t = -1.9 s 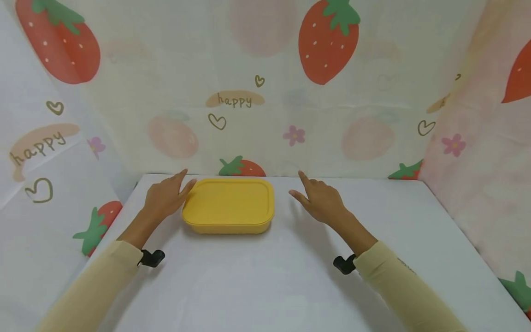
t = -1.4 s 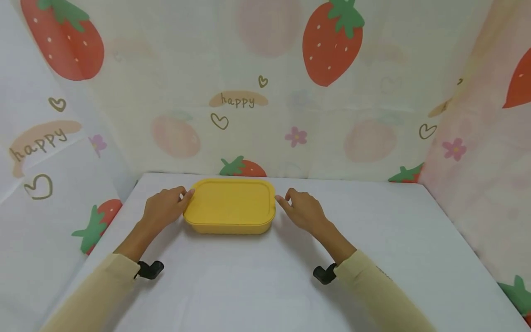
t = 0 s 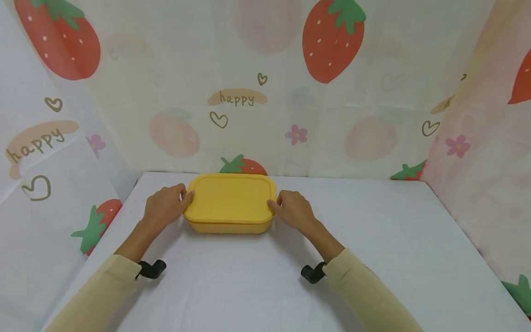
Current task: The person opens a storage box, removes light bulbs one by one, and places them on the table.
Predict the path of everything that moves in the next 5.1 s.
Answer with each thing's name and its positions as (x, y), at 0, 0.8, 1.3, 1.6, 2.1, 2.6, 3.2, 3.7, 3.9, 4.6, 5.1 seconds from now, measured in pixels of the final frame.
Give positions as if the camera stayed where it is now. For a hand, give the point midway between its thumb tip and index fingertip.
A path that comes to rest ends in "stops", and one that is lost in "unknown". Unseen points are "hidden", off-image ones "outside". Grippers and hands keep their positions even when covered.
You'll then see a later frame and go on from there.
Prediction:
yellow plastic box lid: (231, 198) (240, 206) (249, 217) (255, 224) (262, 240) (265, 257) (265, 267) (263, 271) stops
left hand: (191, 196) (196, 206) (203, 215) (206, 222) (212, 237) (213, 253) (215, 263) (214, 266) (214, 266) (213, 268) (204, 246)
right hand: (270, 204) (283, 209) (294, 220) (301, 227) (310, 243) (313, 257) (311, 268) (308, 271) (308, 271) (306, 274) (306, 263)

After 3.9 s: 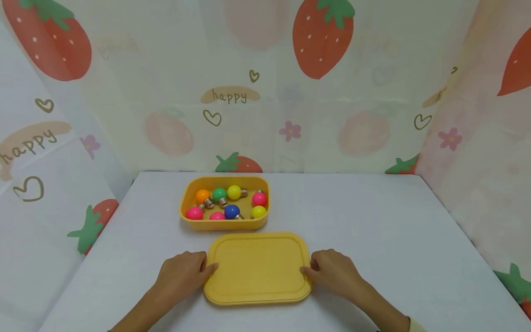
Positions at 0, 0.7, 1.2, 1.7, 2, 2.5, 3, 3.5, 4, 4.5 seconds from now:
left hand: (209, 263) (209, 265) (199, 243) (191, 211) (194, 201) (195, 189) (201, 186) stops
right hand: (302, 266) (301, 268) (300, 259) (293, 239) (282, 234) (269, 228) (263, 223) (259, 222) (252, 221) (240, 211)

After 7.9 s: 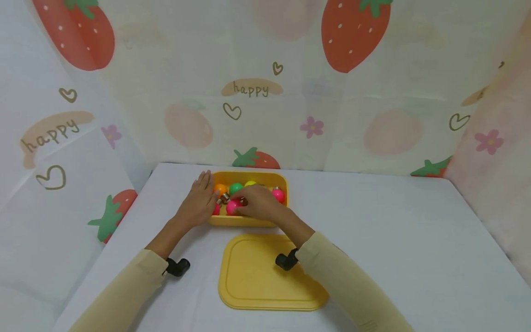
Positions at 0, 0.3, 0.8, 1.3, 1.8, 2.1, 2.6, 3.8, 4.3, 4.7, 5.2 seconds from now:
pink light bulb: (234, 207) (240, 205) (253, 203) (264, 199) (277, 190) (288, 184) (306, 183) (309, 195) stops
right hand: (231, 203) (237, 202) (248, 199) (259, 194) (273, 185) (283, 178) (300, 176) (305, 188) (306, 188) (306, 187) (308, 182)

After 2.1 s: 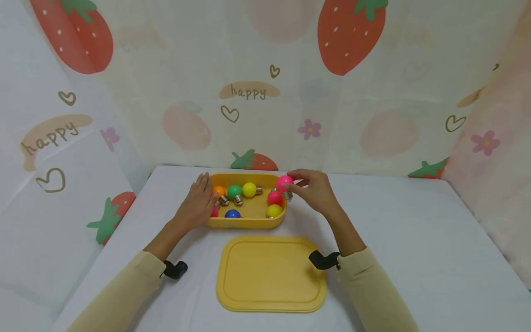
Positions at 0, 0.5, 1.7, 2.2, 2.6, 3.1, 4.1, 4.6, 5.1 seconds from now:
pink light bulb: (285, 185) (303, 184) (307, 197) stops
right hand: (281, 180) (298, 178) (303, 189) (304, 189) (304, 188) (306, 183) (287, 177) (251, 193) (233, 200)

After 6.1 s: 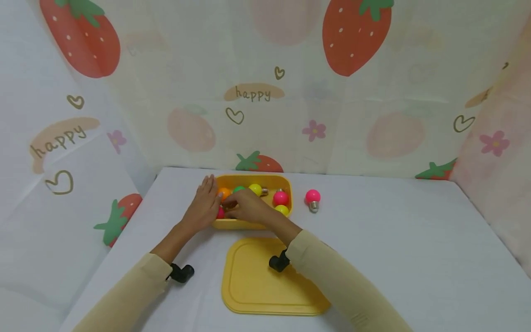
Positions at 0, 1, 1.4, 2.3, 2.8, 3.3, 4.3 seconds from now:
pink light bulb: (221, 213) (222, 213) (222, 213) (222, 215) (224, 215) (228, 210) (263, 194)
right hand: (223, 208) (222, 209) (224, 210) (227, 215) (230, 214) (235, 208) (268, 193)

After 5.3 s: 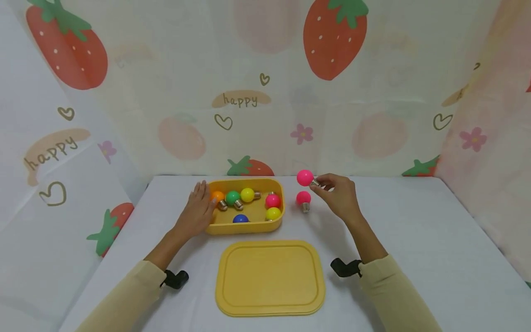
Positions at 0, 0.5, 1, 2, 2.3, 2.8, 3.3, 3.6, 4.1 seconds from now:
pink light bulb: (307, 178) (318, 187) (320, 196) (317, 203) stops
right hand: (306, 183) (317, 192) (319, 200) (316, 207) (315, 207) (315, 208) (316, 207) (318, 206) (319, 195)

